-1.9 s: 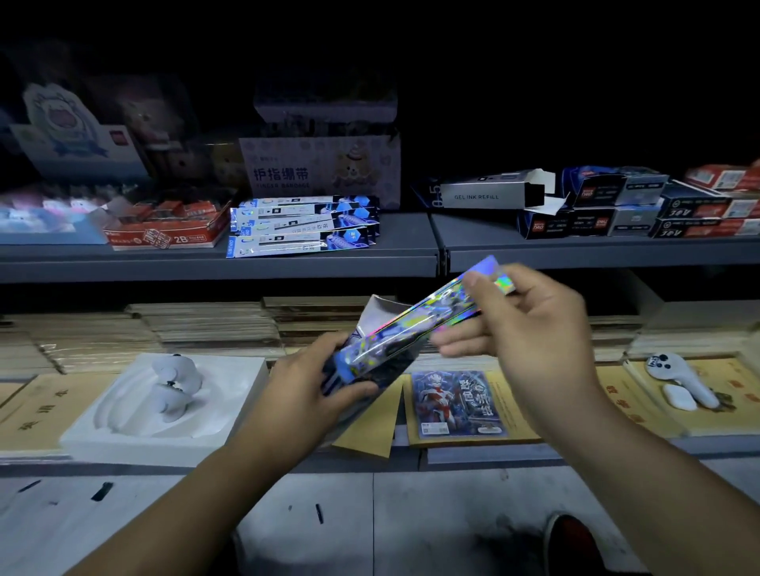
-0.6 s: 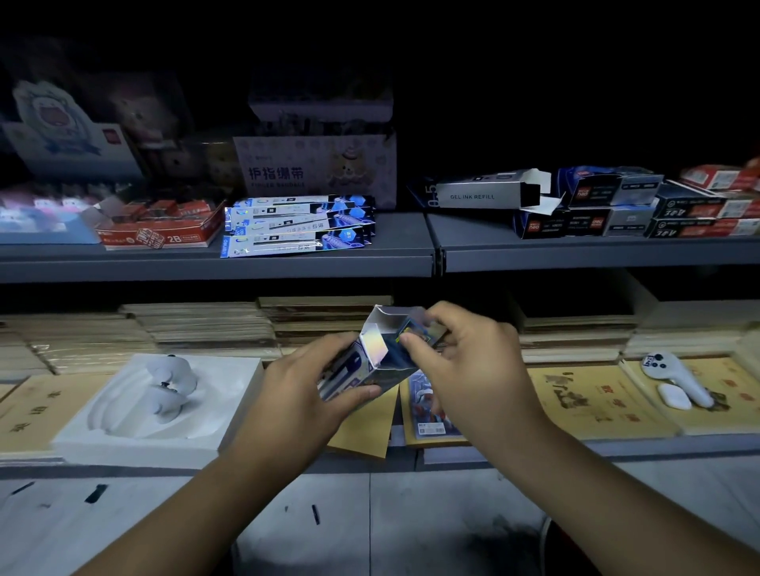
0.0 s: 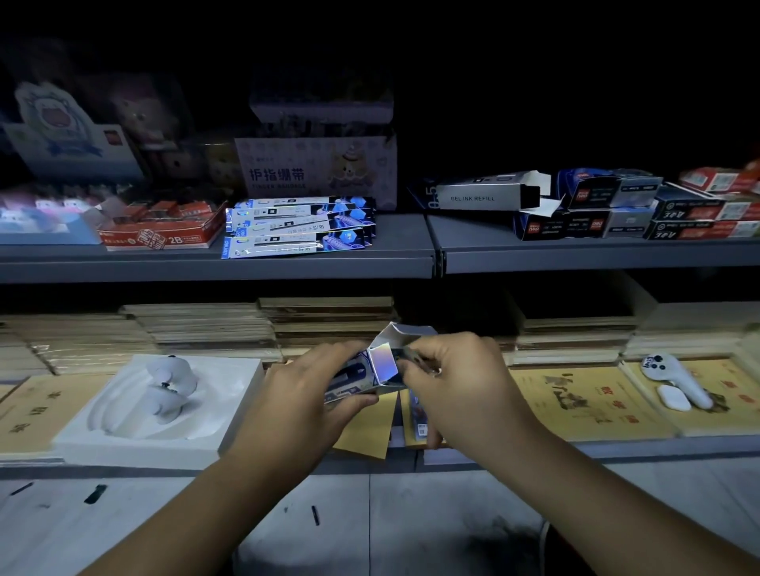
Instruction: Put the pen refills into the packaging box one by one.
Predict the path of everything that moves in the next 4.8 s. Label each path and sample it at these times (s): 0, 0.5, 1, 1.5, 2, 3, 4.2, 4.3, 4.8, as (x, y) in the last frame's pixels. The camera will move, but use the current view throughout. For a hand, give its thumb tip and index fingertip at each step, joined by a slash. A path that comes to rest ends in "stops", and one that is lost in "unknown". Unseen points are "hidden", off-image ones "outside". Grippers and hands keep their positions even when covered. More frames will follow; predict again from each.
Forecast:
holographic refill box: (362, 372) (372, 375) (374, 369) (362, 362) (360, 377) (380, 419) (386, 366) (412, 328) (402, 307)
left hand: (376, 398)/(369, 345) (375, 401)/(376, 357) (370, 399)/(375, 348) (374, 388)/(369, 334) (364, 373)/(358, 319) (380, 377)/(367, 322) (369, 364)/(352, 325) (356, 365)/(346, 342) (338, 351)/(331, 318)
right hand: (407, 358)/(396, 376) (376, 421)/(363, 387) (382, 386)/(380, 390) (369, 401)/(364, 361) (405, 331)/(405, 312) (409, 318)/(403, 315) (429, 305)/(431, 279) (469, 285)/(472, 266) (473, 294)/(481, 284)

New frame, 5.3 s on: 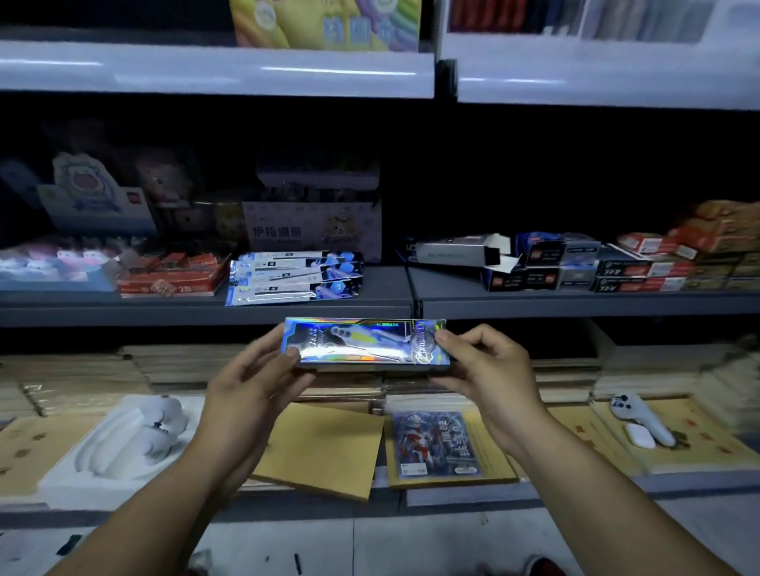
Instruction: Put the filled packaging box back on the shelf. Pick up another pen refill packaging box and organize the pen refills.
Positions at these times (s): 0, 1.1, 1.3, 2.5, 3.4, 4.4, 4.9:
holographic refill box: (366, 342) (643, 223) (638, 232) (606, 220) (583, 229) stops
silver and blue gel ink refill box: (455, 252) (455, 252) (455, 252) (455, 252) (455, 252) (431, 270) (412, 293)
left hand: (295, 354)/(294, 328) (657, 274)/(654, 241) (654, 278)/(658, 238) (585, 251)/(597, 218) (550, 251)/(551, 220) (371, 305)/(376, 268) (417, 321)/(403, 260)
right hand: (439, 338)/(452, 354) (669, 237)/(665, 239) (665, 234)/(661, 236) (618, 219)/(619, 214) (598, 230)/(614, 205) (454, 290)/(468, 264) (440, 320)/(417, 260)

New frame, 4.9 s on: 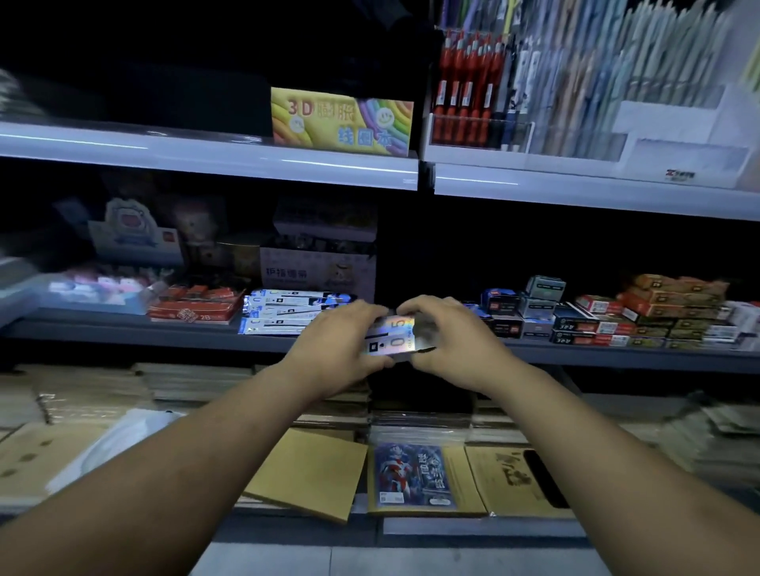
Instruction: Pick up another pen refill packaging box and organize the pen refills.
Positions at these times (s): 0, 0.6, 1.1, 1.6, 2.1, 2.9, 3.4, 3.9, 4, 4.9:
silver and blue gel ink refill box: (394, 335) (211, 360) (195, 345) (191, 343) (199, 357) (211, 362) (218, 360) (217, 358) (217, 357) (213, 349)
bunch of blue and white refill packets: (291, 311) (299, 312) (298, 314) (297, 313) (294, 315) (311, 303) (313, 309) (315, 309) (315, 311) (326, 302)
left hand: (395, 358)/(388, 308) (245, 373)/(214, 360) (234, 364)/(205, 353) (231, 358)/(199, 349) (230, 348)/(218, 348) (245, 343)/(245, 349) (247, 329)/(258, 336) (247, 331)/(255, 336) (246, 331)/(254, 337) (251, 334)/(264, 340)
right hand: (413, 358)/(398, 309) (309, 324)/(311, 298) (288, 327)/(295, 288) (290, 322)/(294, 289) (283, 326)/(301, 290) (307, 323)/(323, 314) (306, 324)/(320, 312) (297, 327)/(321, 304) (298, 330)/(322, 310) (306, 316)/(315, 316)

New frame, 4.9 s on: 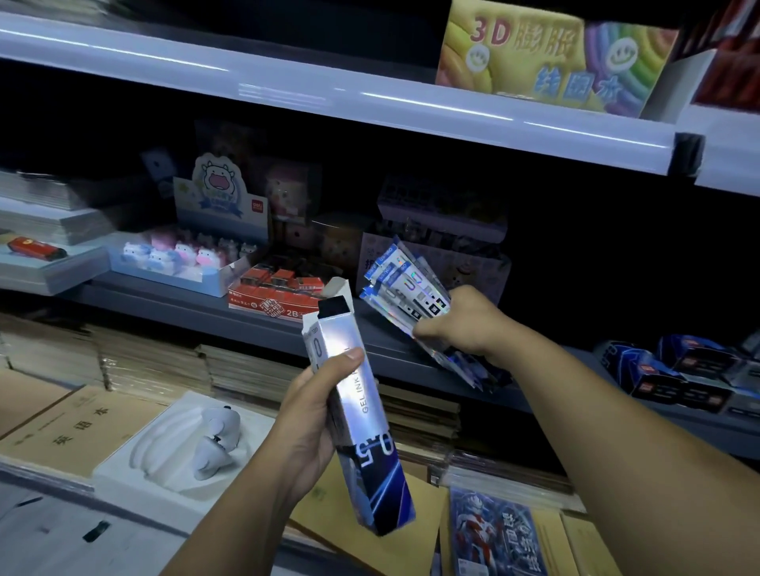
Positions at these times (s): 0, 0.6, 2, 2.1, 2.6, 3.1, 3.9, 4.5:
silver and blue gel ink refill box: (359, 413) (427, 445) (474, 472) (474, 475) (491, 478) (493, 506) (510, 539) (572, 412)
bunch of blue and white refill packets: (422, 309) (364, 340) (416, 382) (419, 385) (433, 376) (417, 401) (442, 508) (411, 441)
left hand: (368, 359)/(371, 362) (439, 389)/(449, 359) (439, 406)/(445, 373) (450, 411)/(452, 376) (468, 409)/(478, 364) (407, 466)/(421, 411) (474, 532)/(467, 450) (416, 470)/(408, 469)
right hand: (418, 332)/(428, 333) (391, 386)/(390, 391) (461, 472)/(443, 425) (464, 476)/(445, 424) (480, 478)/(459, 428) (480, 502)/(451, 454) (498, 527)/(469, 495) (554, 411)/(523, 388)

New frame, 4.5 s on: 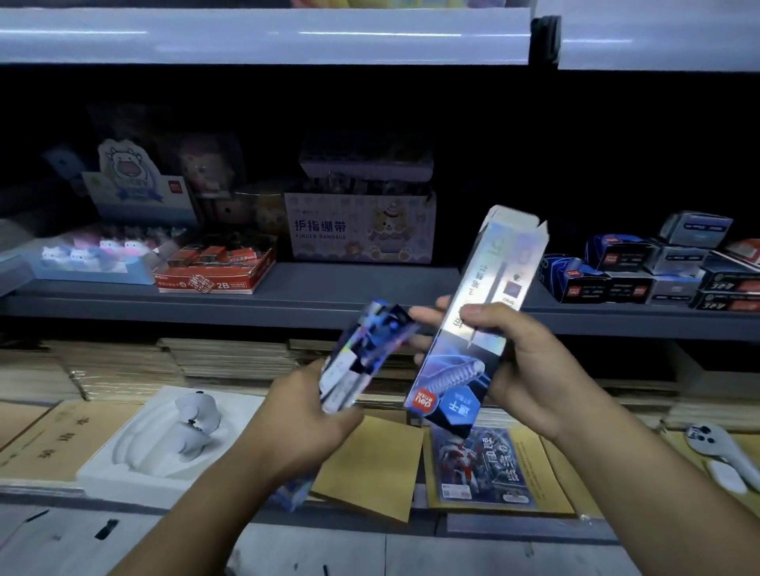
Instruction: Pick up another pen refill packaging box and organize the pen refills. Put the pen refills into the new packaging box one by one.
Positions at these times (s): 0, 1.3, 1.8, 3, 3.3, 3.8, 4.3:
silver and blue gel ink refill box: (479, 321) (418, 347) (426, 363) (455, 352) (434, 338) (412, 365) (393, 384)
bunch of blue and white refill packets: (344, 380) (302, 314) (301, 336) (337, 333) (321, 322) (316, 350) (330, 362)
left hand: (353, 405)/(343, 405) (360, 307)/(344, 310) (357, 323)/(335, 324) (396, 322)/(381, 296) (376, 330)/(365, 322) (346, 381)/(363, 379) (385, 421)/(368, 380)
right hand: (457, 321)/(438, 309) (371, 351)/(390, 348) (393, 347)/(401, 348) (411, 340)/(416, 364) (404, 336)/(413, 339) (408, 381)/(412, 348) (397, 412)/(397, 359)

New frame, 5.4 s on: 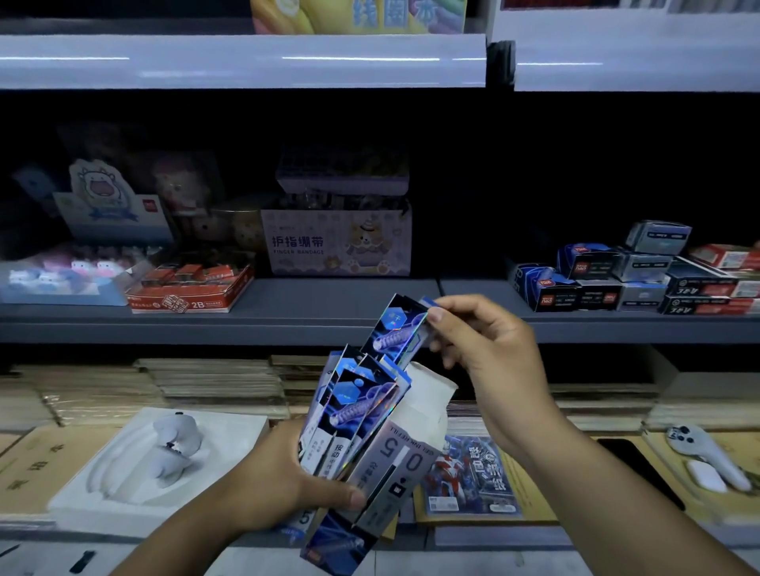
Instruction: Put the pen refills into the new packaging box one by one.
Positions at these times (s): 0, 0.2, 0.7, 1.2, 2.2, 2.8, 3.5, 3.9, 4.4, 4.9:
silver and blue gel ink refill box: (382, 475) (383, 477) (382, 475) (375, 467) (354, 410) (369, 422) (376, 450) stops
bunch of blue and white refill packets: (338, 428) (339, 430) (341, 425) (337, 419) (306, 386) (322, 390) (339, 410) stops
blue and white refill packet: (389, 338) (393, 341) (393, 339) (440, 314) (433, 328) hidden hidden hidden hidden hidden
blue and white refill packet: hidden hidden hidden hidden hidden hidden (384, 345) (387, 342) (386, 342) (436, 303)
left hand: (366, 504)/(362, 441) (367, 504)/(362, 445) (367, 494)/(362, 437) (356, 489)/(352, 436) (336, 439)/(317, 406) (349, 450)/(332, 411) (358, 474)/(346, 428) stops
right hand: (433, 315)/(428, 309) (428, 326)/(425, 319) (420, 327)/(413, 312) (482, 278)/(486, 274) (449, 306)/(461, 304) (391, 342)/(389, 326) (399, 339)/(397, 346) (408, 335)/(409, 334) (395, 356)/(412, 350) (491, 270)/(493, 262)

